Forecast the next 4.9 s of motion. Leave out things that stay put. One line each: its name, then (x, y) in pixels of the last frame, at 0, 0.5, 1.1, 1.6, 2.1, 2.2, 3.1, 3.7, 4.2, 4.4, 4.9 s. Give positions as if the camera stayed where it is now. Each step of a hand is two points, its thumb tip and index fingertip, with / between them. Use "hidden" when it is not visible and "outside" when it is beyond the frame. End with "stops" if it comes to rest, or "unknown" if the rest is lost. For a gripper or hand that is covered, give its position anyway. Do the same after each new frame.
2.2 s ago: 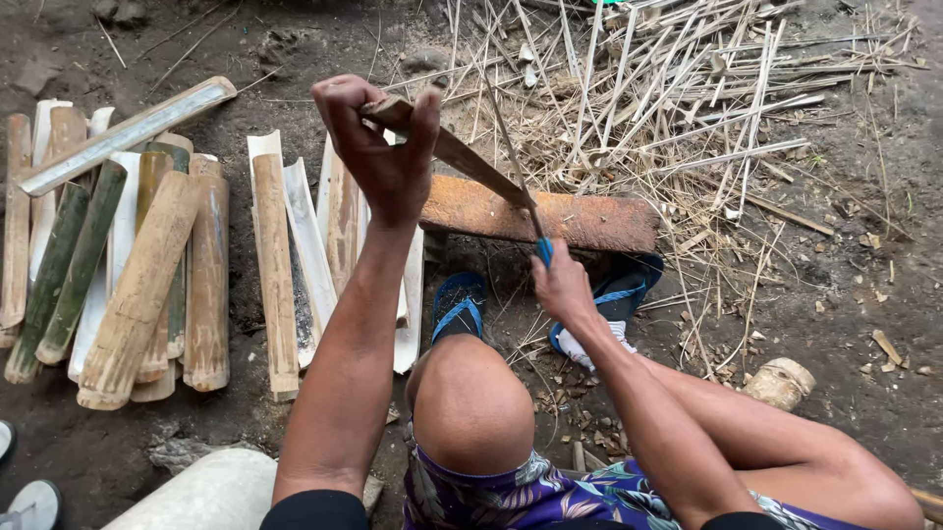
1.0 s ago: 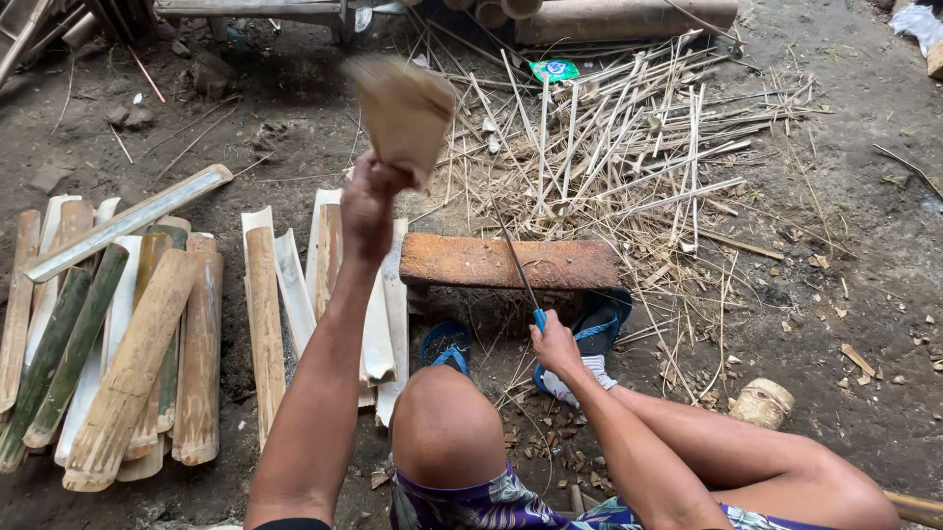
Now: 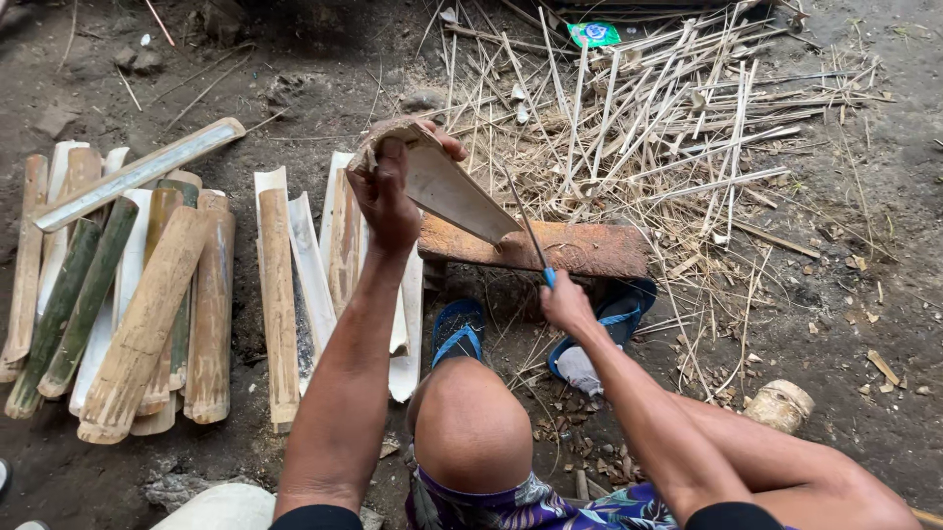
machete with blue handle: (530, 230) (526, 231) (530, 234) (499, 206) (521, 230) (491, 197) (497, 266) (537, 234) (495, 230) (484, 218) (494, 221)
split bamboo half: (445, 185) (431, 193) (417, 182) (445, 176) (450, 188) (447, 189) (427, 133) (443, 286) (420, 350) (420, 352) (418, 344)
left hand: (387, 157)/(430, 144) (354, 172)/(398, 147) (401, 149)/(343, 108) (467, 154)/(396, 117) (452, 152)/(382, 128) (447, 149)/(378, 136) (441, 194)/(386, 145) (457, 278)/(452, 252) (453, 267)/(464, 276) stops
right hand: (536, 280)/(546, 269) (524, 276)/(539, 267) (541, 293)/(556, 290) (515, 289)/(528, 282) (532, 292)/(545, 288) (518, 290)/(529, 282) (517, 323)/(526, 329) (544, 296)/(556, 287) (504, 273)/(513, 259) (503, 272)/(513, 262) (511, 279)/(524, 269)

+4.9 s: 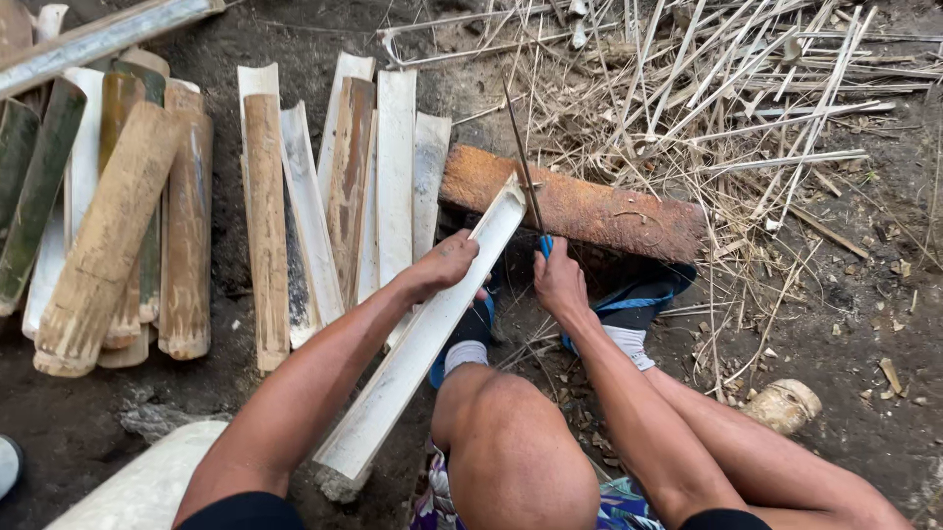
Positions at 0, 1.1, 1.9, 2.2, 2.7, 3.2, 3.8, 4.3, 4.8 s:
machete with blue handle: (529, 183) (512, 181) (536, 200) (560, 167) (543, 167) (568, 158) (543, 176) (563, 164) (547, 160)
split bamboo half: (427, 327) (339, 180) (387, 302) (455, 305) (466, 310) (474, 306) (480, 310) (461, 305) (460, 302)
left hand: (476, 242)/(484, 251) (470, 190)/(447, 185) (447, 280)/(448, 266) (481, 302)/(475, 261) (492, 300)/(486, 258) (492, 302)/(486, 255) (499, 308)/(502, 254) (484, 301)/(486, 254) (480, 297)/(486, 246)
right hand: (539, 256)/(555, 246) (536, 250)/(550, 238) (546, 274)/(557, 269) (545, 262)/(558, 254) (532, 253)/(545, 245) (529, 247)/(540, 243) (539, 263)/(549, 256) (552, 254)/(562, 253) (547, 248)/(557, 253)

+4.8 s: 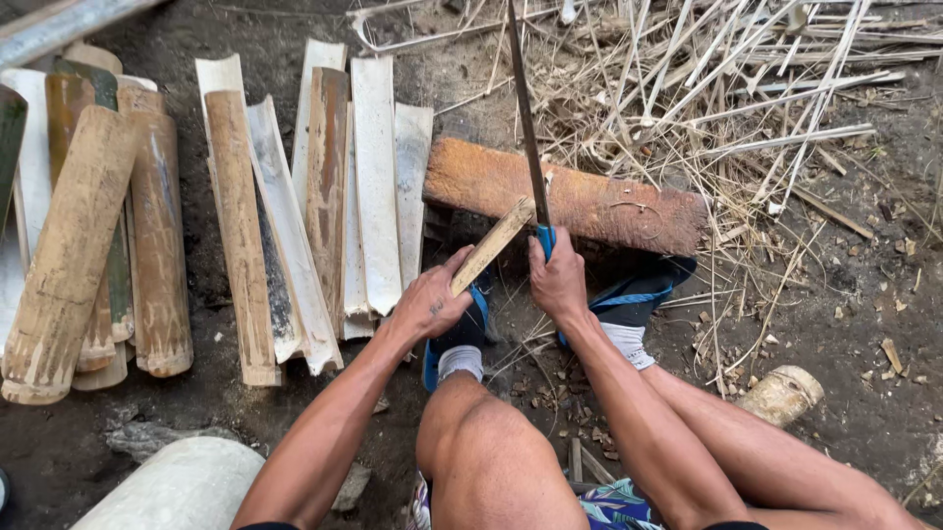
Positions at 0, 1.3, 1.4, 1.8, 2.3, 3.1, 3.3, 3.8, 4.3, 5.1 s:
machete with blue handle: (529, 140) (531, 170) (525, 158) (509, 151) (510, 153) (539, 152) (536, 184) (526, 137) (515, 179) (597, 211)
split bamboo half: (443, 299) (347, 220) (347, 218) (345, 210) (345, 211) (405, 271) (408, 280) (429, 289) (435, 283) (417, 256)
left hand: (464, 293)/(468, 237) (425, 214)/(464, 188) (421, 208)/(463, 187) (422, 198)/(465, 181) (424, 198)/(465, 183) (463, 276)/(451, 206) (465, 286)/(448, 208) (446, 278)/(455, 244) (452, 277)/(457, 255) (434, 289)/(399, 238)
right hand: (532, 236)/(543, 241) (565, 257)/(577, 245) (560, 245)/(573, 234) (563, 238)/(576, 234) (562, 232)/(576, 229) (552, 250)/(564, 254) (549, 263)/(562, 266) (528, 251)/(542, 236) (522, 246)/(535, 235) (582, 285)/(593, 284)

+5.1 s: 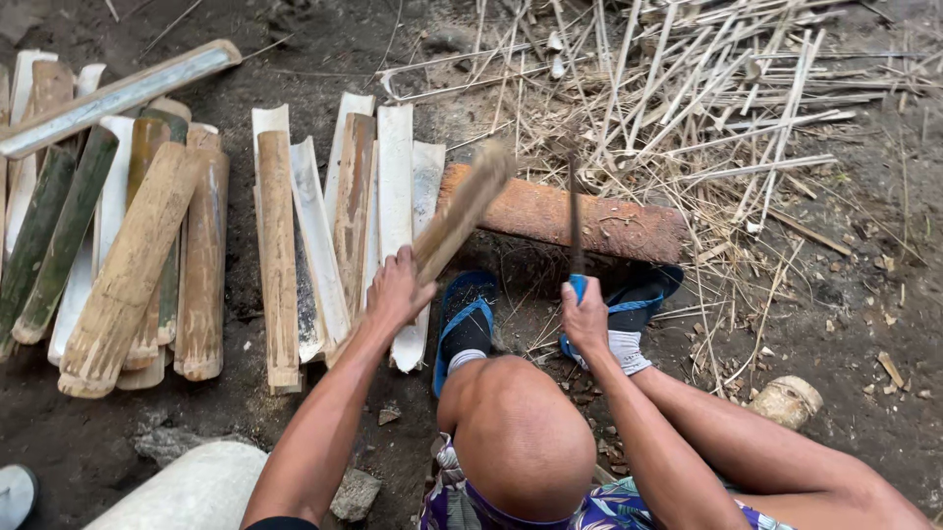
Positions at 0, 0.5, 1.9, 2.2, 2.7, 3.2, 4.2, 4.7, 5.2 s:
machete with blue handle: (575, 221) (545, 214) (515, 184) (519, 155) (521, 144) (520, 170) stops
split bamboo half: (423, 258) (382, 113) (364, 144) (406, 277) (418, 287) (362, 229) (361, 192) (369, 214) (400, 260)
left hand: (437, 285)/(408, 244) (470, 187)/(453, 129) (451, 189)/(426, 142) (481, 240)/(451, 206) (485, 247)/(458, 220) (467, 221)/(431, 190) (411, 187)/(394, 186) (409, 202)/(396, 199) (411, 243)/(419, 248)
right hand: (566, 284)/(577, 285) (550, 281)/(563, 269) (532, 249)/(544, 243) (531, 241)/(543, 235) (530, 231)/(542, 229) (537, 247)/(546, 241) (543, 232)/(557, 230) (541, 224)/(554, 226) (531, 244)/(545, 240)

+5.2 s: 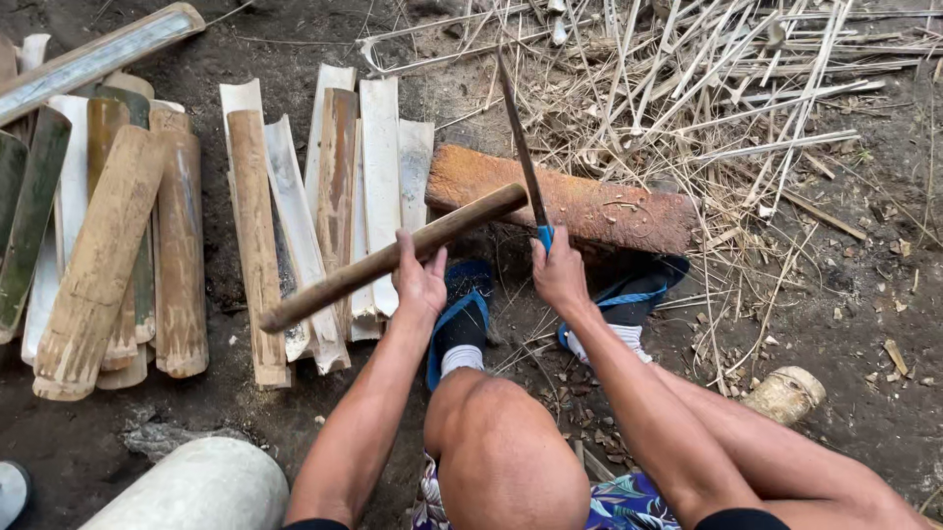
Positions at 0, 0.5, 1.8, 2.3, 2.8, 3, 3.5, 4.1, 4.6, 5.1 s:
machete with blue handle: (525, 156) (541, 158) (537, 146) (528, 174) (560, 153) (548, 176) (481, 155) (488, 145) (486, 193) (349, 235)
split bamboo half: (395, 256) (412, 274) (447, 294) (434, 301) (425, 279) (437, 296) (432, 297) (436, 291) (385, 316) (280, 297)
left hand: (406, 239)/(414, 243) (439, 279)/(453, 222) (465, 299)/(477, 242) (462, 299)/(470, 246) (457, 289)/(446, 227) (454, 295)/(457, 264) (441, 284)/(447, 266) (443, 285)/(448, 266) (419, 322)/(383, 264) (280, 279)/(245, 247)
right hand: (536, 243)/(551, 238) (540, 245)/(553, 233) (543, 240)/(555, 232) (551, 248)/(562, 238) (565, 262)/(575, 257) (557, 271)/(569, 265) (505, 239)/(518, 228) (509, 245)/(521, 234) (522, 278)/(533, 263) (429, 289)/(431, 267)

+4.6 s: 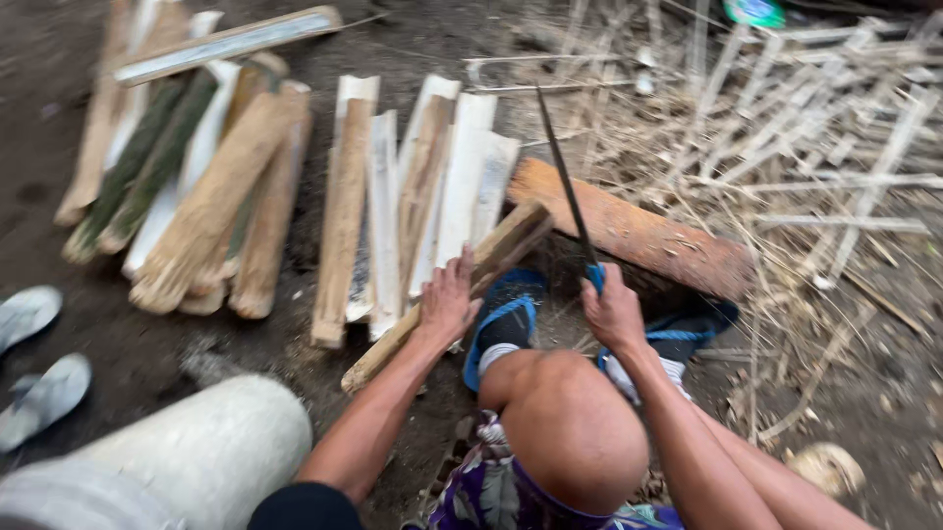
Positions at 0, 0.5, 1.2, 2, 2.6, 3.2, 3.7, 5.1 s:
machete with blue handle: (569, 199) (444, 208) (423, 207) (767, 164) outside (925, 196) (941, 196) outside
split bamboo half: (446, 297) (360, 261) (133, 113) stops
split bamboo half: (342, 221) (342, 221) (354, 201) (618, 116) (780, 274) (787, 269) (796, 265) (809, 261)
left hand: (480, 303)/(464, 242) (374, 236)/(354, 202) (378, 252)/(332, 228) (661, 213)/(621, 116) (752, 314)/(823, 220) (759, 311)/(812, 214) (756, 309)/(809, 222) (736, 267)/(750, 145)
right hand: (585, 281)/(598, 271) (501, 269)/(507, 251) (474, 265)/(482, 252) (714, 295)/(732, 272) (883, 411)/(904, 358) (879, 388)/(890, 377) (867, 396)/(906, 376) (906, 361)/(929, 352)

